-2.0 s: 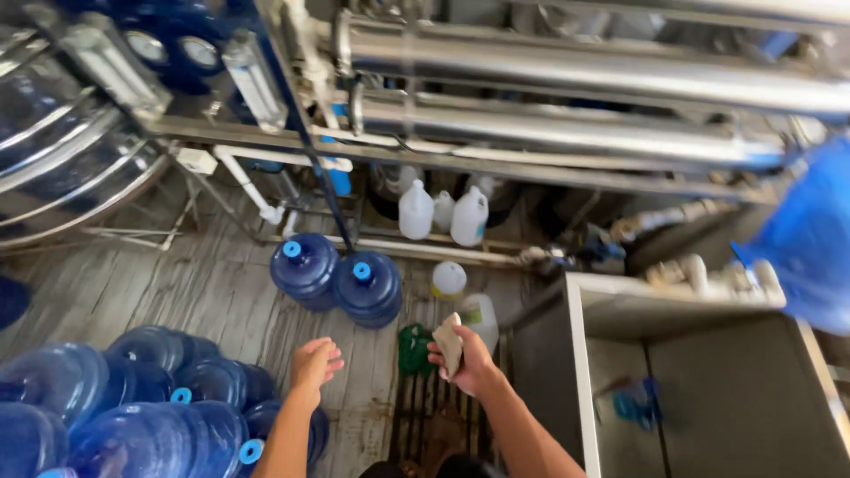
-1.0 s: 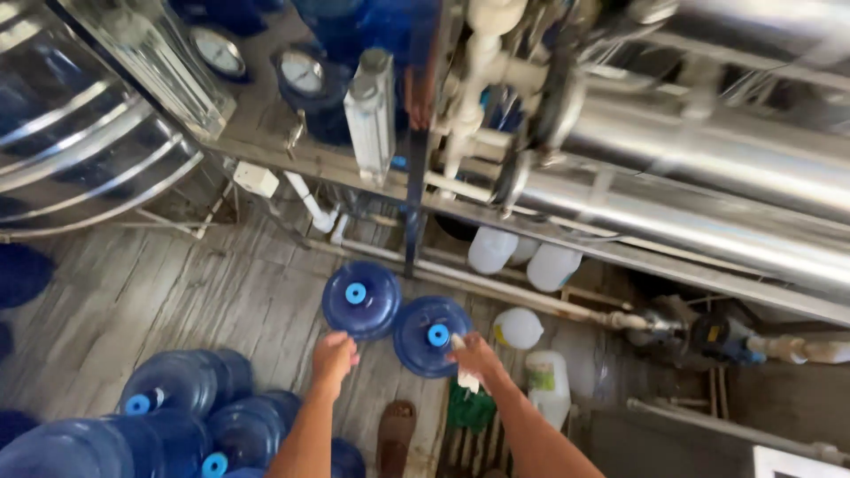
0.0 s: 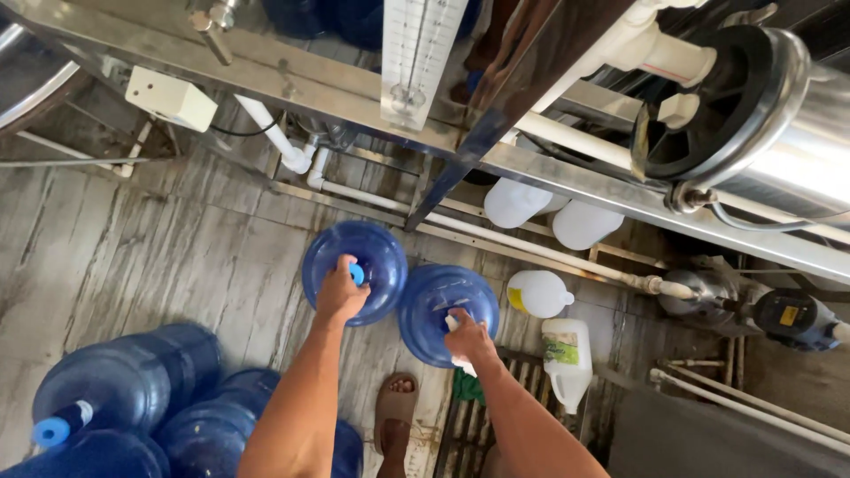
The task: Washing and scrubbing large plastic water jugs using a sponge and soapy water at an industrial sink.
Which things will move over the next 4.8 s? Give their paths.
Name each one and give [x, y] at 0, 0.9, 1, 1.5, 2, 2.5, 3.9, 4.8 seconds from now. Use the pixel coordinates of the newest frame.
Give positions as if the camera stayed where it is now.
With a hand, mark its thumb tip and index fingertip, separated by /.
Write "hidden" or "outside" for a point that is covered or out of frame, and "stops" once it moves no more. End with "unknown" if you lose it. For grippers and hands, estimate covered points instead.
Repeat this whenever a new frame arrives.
large blue water jug with light blue cap: [355, 271] [409, 375] [437, 404] outside hidden hidden outside outside
large blue water jug with light blue cap: [448, 315] [603, 476] outside outside outside outside outside outside
small whitish sponge: [460, 348] outside outside hidden hidden outside outside outside
left hand: [365, 284]/[353, 263] [389, 432]/[357, 415] [403, 448]/[357, 432] outside unknown
right hand: [453, 335]/[449, 314] outside outside unknown

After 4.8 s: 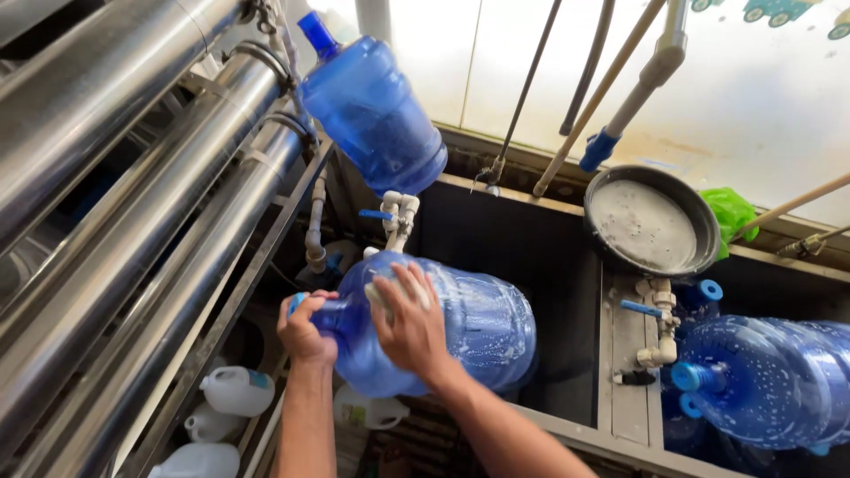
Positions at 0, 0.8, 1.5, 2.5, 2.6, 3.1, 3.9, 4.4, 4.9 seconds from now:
large blue water jug with light blue cap: [432, 325] [434, 334] [433, 336] [394, 329] [397, 331] [398, 331] [383, 330] [374, 332] [382, 340]
small whitish sponge: [388, 288] [404, 290] [403, 302] [459, 275] [454, 297] [443, 283] [458, 307] [378, 251] [359, 316]
left hand: [325, 303]/[314, 300] [321, 309]/[308, 306] [326, 308]/[308, 305] [269, 336]/[246, 322] [258, 331]/[236, 325] [258, 312]/[241, 316] [257, 319]/[241, 314] [313, 338]/[289, 326] [277, 331]/[256, 328]
right hand: [378, 305]/[382, 279] [404, 304]/[406, 281] [398, 314]/[403, 289] [450, 288]/[446, 276] [448, 306]/[451, 286] [437, 293]/[441, 279] [452, 318]/[464, 294] [391, 264]/[379, 253] [358, 343]/[360, 306]

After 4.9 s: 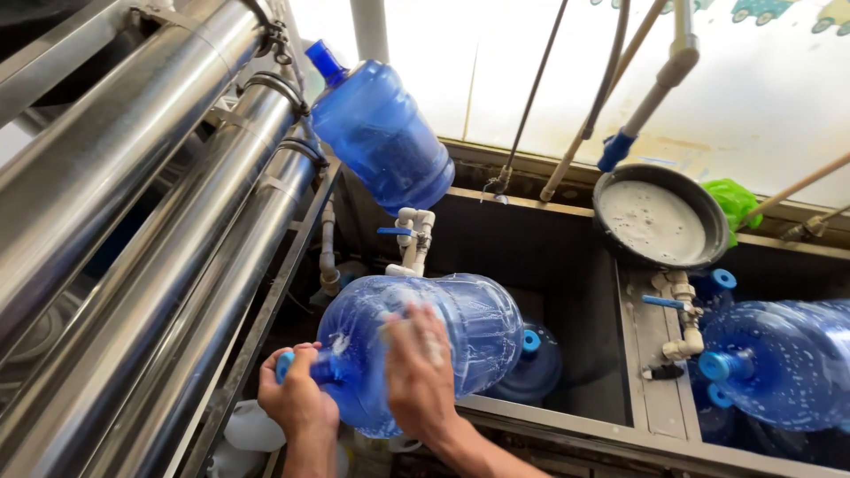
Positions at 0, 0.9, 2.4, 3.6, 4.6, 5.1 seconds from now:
large blue water jug with light blue cap: [418, 348] [412, 349] [437, 328] [430, 340] [399, 353] [402, 345]
small whitish sponge: [396, 325] [407, 325] [418, 316] [396, 298] [447, 283] [503, 331]
left hand: [316, 349]/[295, 348] [321, 355]/[303, 351] [365, 285]/[344, 277] [340, 342]/[319, 331] [277, 378]/[262, 356] [279, 323]/[266, 330]
right hand: [398, 352]/[396, 316] [405, 346]/[410, 306] [421, 332]/[422, 295] [392, 306]/[385, 282] [445, 284]/[436, 276] [505, 338]/[507, 313]

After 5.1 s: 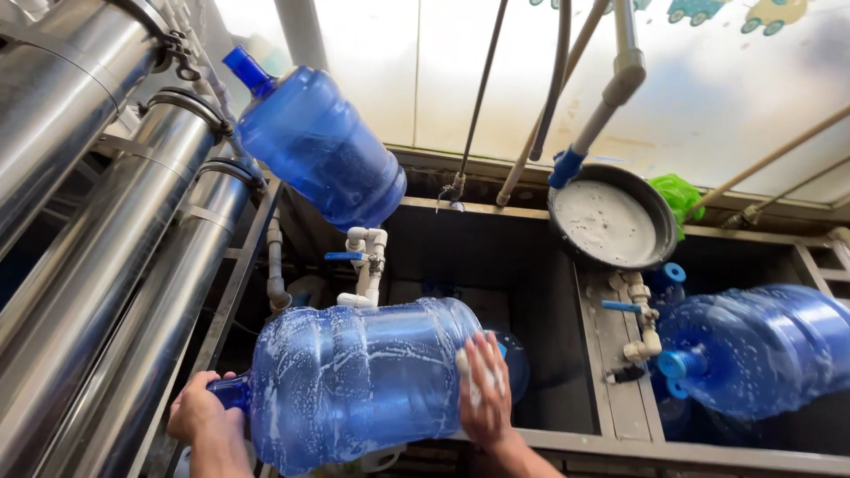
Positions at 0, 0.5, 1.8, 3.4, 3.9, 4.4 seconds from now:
large blue water jug with light blue cap: [361, 382] [362, 384] [369, 384] hidden hidden [420, 342]
small whitish sponge: [465, 362] [435, 286] [479, 365] [422, 304] hidden hidden
left hand: [218, 377]/[203, 386] [196, 432]/[173, 403] [203, 379]/[213, 390] unknown
right hand: [467, 370]/[467, 344] [437, 286]/[426, 286] [478, 379]/[485, 349] [421, 300]/[425, 280] [485, 382]/[477, 380] [602, 350]/[596, 375]

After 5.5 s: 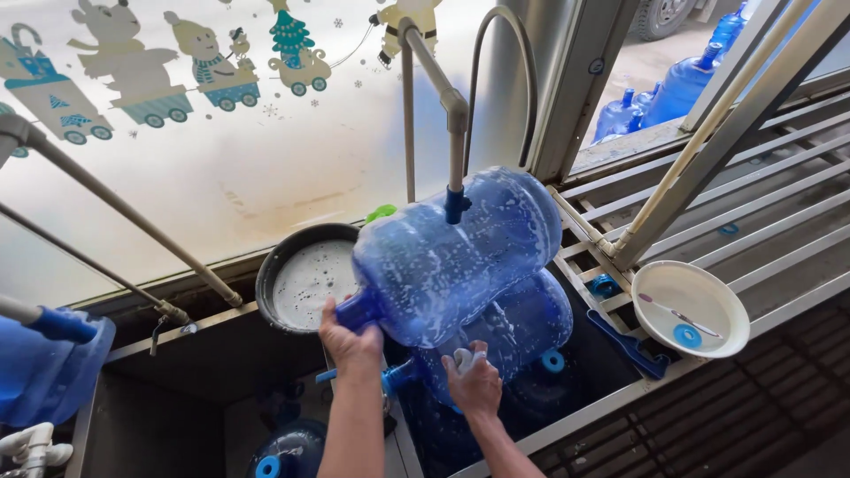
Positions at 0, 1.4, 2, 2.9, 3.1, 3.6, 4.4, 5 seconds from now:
large blue water jug with light blue cap: [454, 256] [307, 309] stops
large blue water jug with light blue cap: [290, 455] [288, 473] outside outside outside outside outside outside
small whitish sponge: [464, 358] [332, 390] [332, 300] outside outside outside outside outside
left hand: [329, 297]/[340, 300] [285, 456]/[269, 450] outside outside outside outside outside outside
right hand: [443, 358]/[471, 348] [333, 383]/[332, 383] [321, 319]/[332, 299] outside outside outside outside outside

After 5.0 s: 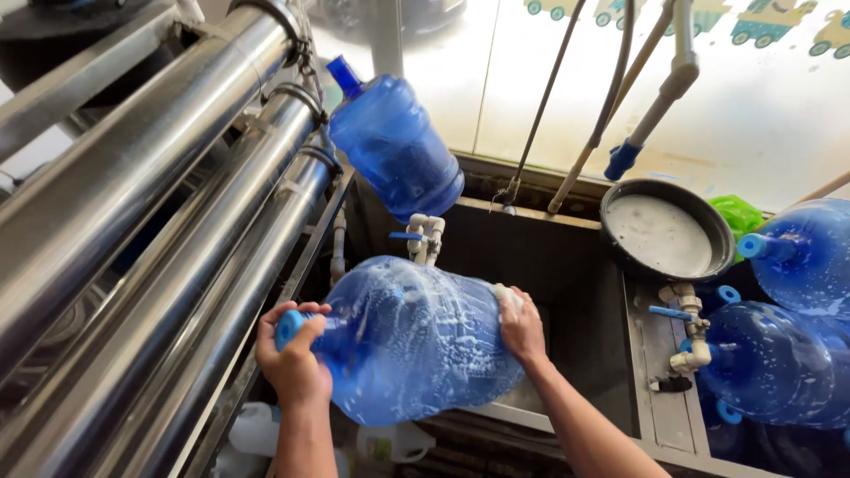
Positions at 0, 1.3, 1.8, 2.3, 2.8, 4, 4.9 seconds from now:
large blue water jug with light blue cap: [418, 340] [448, 341] [438, 347] [456, 350] [433, 347] [439, 341] [424, 340]
small whitish sponge: [505, 296] [475, 320] [467, 280] [431, 316] [514, 309] [477, 330] [502, 326]
left hand: [323, 318]/[293, 309] [338, 303]/[316, 308] [343, 332]/[314, 320] [355, 329]/[335, 329] [315, 321]/[282, 330] [316, 318]/[298, 326] [295, 325]/[268, 335]
right hand: [506, 299]/[501, 288] [463, 339]/[467, 307] [466, 282]/[453, 274] [424, 331]/[417, 298] [517, 313]/[513, 300] [474, 345]/[479, 307] [497, 335]/[504, 307]

